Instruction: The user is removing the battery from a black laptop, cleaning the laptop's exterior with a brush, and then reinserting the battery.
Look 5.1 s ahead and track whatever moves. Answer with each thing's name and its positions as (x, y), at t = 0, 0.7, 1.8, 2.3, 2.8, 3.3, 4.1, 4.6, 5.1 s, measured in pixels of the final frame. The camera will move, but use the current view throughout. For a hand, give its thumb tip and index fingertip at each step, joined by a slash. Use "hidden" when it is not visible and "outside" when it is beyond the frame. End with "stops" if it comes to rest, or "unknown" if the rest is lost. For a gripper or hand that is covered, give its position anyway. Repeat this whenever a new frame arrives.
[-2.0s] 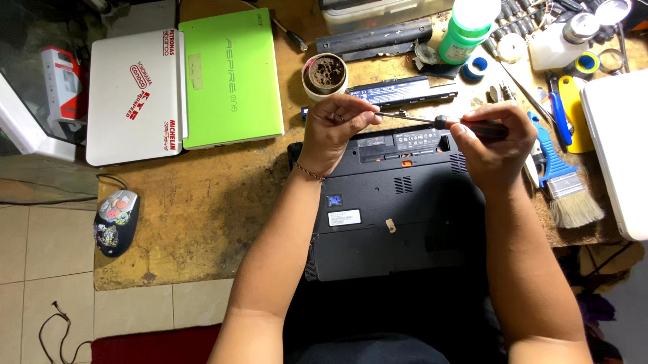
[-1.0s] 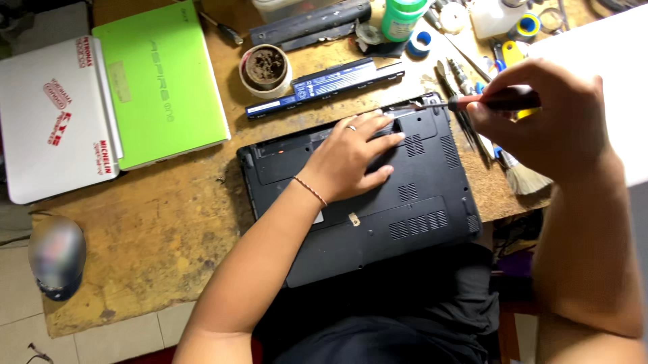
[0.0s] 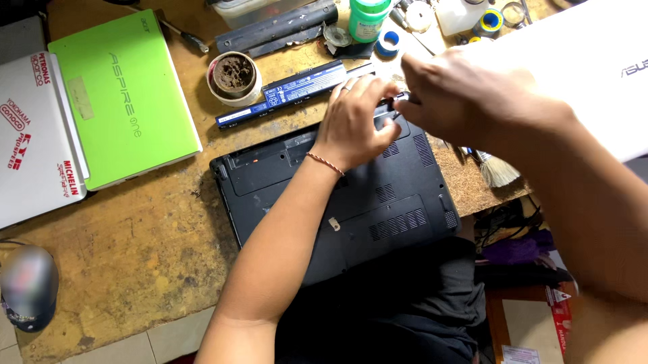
screwdriver with dark red and black handle: (405, 98) (422, 88) (428, 87) (420, 92) (423, 90) (415, 93) (403, 104) (262, 146) (204, 168)
left hand: (387, 121)/(394, 95) (423, 110)/(400, 46) (417, 108)/(406, 57) (414, 113)/(410, 58) (428, 125)/(415, 72) (419, 114)/(417, 104) (404, 154)/(398, 100) (381, 140)/(364, 91) (348, 132)/(331, 99)
right hand: (404, 102)/(427, 89) (404, 106)/(411, 50) (407, 101)/(445, 75) (426, 96)/(445, 82) (416, 86)/(456, 73) (399, 99)/(450, 92) (412, 93)/(435, 108) (264, 144)/(268, 131) (208, 168)/(209, 160)

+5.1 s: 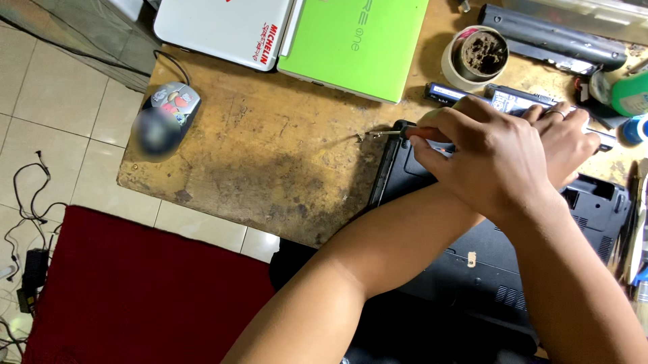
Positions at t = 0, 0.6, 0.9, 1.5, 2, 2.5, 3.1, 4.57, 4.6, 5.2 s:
screwdriver with dark red and black handle: (413, 131) (412, 135) (483, 143) outside outside outside outside (595, 205) (591, 204) (573, 207)
left hand: (518, 180)/(523, 138) (542, 171)/(543, 140) (565, 166)/(565, 142) (640, 162)/(639, 169) (638, 187)/outside (643, 187)/outside (637, 189)/outside (348, 137)/(346, 139) (350, 138)/(347, 140) (346, 162)/(343, 161)
right hand: (418, 135)/(424, 128) (418, 139)/(425, 131) (485, 147)/(499, 134) outside outside outside outside (609, 219)/(602, 214) (605, 219)/(604, 207) (583, 219)/(591, 214)

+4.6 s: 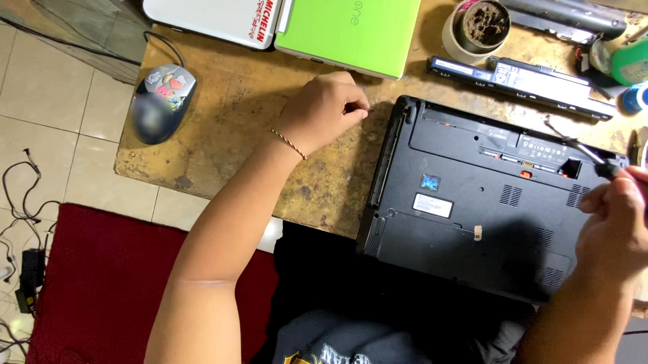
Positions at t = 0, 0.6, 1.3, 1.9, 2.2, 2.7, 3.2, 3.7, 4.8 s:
screwdriver with dark red and black handle: (609, 170) (593, 172) (575, 171) (563, 170) (564, 173) (589, 179) (593, 184) (621, 197) outside
left hand: (364, 112)/(361, 114) (363, 137)/(359, 135) (384, 142)/(379, 144) (346, 90)/(349, 85) (479, 136)/(487, 128) (545, 143)/(545, 140) (532, 152)/(534, 148) (546, 174)/(570, 133) (602, 192)/(638, 160)
right hand: (623, 183)/(621, 172) (604, 184)/(611, 178) (585, 179)/(598, 178) (571, 178)/(589, 178) (568, 179)/(594, 182) (585, 186)/(622, 190) (597, 188)/(628, 194) (633, 206)/outside outside

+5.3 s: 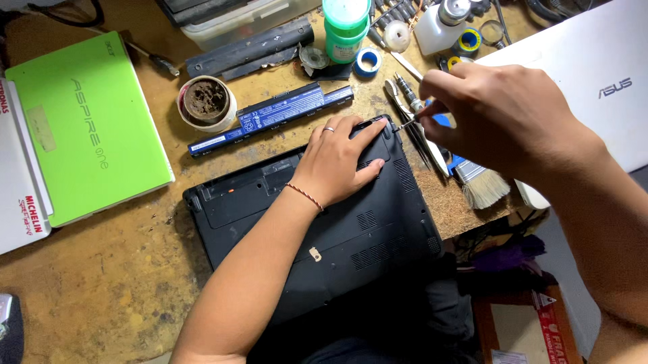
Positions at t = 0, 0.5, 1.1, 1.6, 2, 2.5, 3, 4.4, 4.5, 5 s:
screwdriver with dark red and black handle: (423, 113) (413, 108) (431, 98) (427, 110) (437, 97) (431, 109) (426, 107) (341, 146) (289, 177) (256, 207)
left hand: (380, 163)/(384, 122) (423, 111)/(419, 49) (429, 116)/(429, 26) (450, 124)/(443, 40) (439, 111)/(433, 33) (425, 127)/(444, 32) (438, 136)/(439, 53) (168, 214)/(166, 211) (137, 226)/(135, 222) (169, 221)/(170, 225)
right hand: (430, 114)/(440, 104) (425, 123)/(422, 69) (425, 102)/(447, 91) (406, 95)/(467, 113) (412, 102)/(459, 80) (439, 88)/(461, 104) (420, 98)/(463, 86) (349, 150)/(353, 132) (296, 177)/(297, 168) (263, 210)/(264, 200)

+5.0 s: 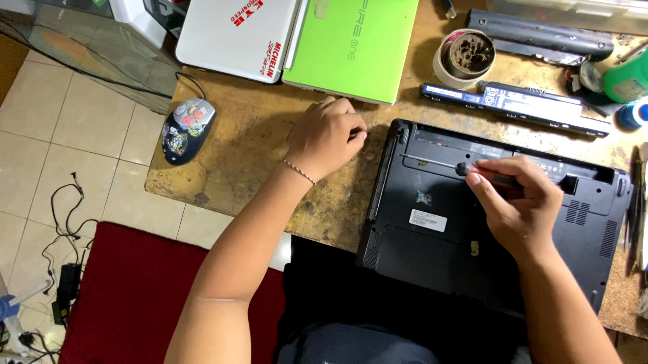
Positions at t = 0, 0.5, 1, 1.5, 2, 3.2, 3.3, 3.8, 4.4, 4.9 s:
screwdriver with dark red and black handle: (465, 169) (517, 159) (562, 166) (605, 166) outside outside outside outside outside outside
left hand: (363, 131)/(360, 135) (442, 119)/(446, 115) (485, 123)/(491, 115) (520, 129)/(531, 82) (625, 199)/(637, 171) outside outside outside outside outside
right hand: (470, 175)/(478, 168) (522, 168)/(537, 162) (562, 171)/(584, 164) (608, 172)/(634, 170) outside outside outside outside outside outside

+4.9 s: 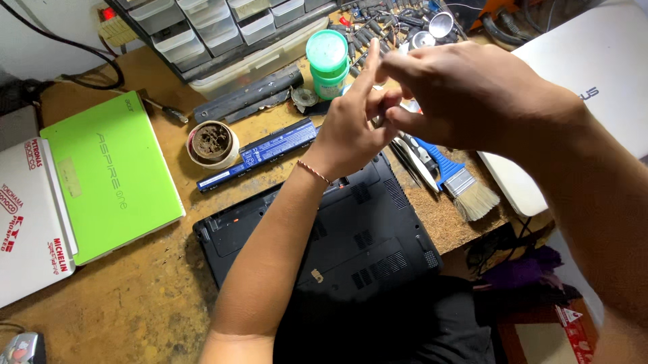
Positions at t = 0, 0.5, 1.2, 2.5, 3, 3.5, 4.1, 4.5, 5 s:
screwdriver with dark red and black handle: (391, 107) (388, 114) (399, 111) (394, 116) (388, 120) (381, 134) (374, 146) (261, 201) (254, 200)
left hand: (403, 117)/(371, 41) (413, 131)/(391, 52) (405, 126)/(398, 74) (402, 135)/(402, 128) (398, 137)/(385, 141) (380, 178)/(377, 143) (319, 231)/(312, 197) (148, 275)/(151, 268) (158, 263)/(157, 263)
right hand: (395, 113)/(391, 83) (384, 96)/(407, 115) (405, 114)/(414, 108) (387, 111)/(438, 116) (367, 118)/(433, 119) (394, 122)/(409, 129) (382, 151)/(389, 134) (276, 206)/(272, 194) (266, 203)/(267, 188)

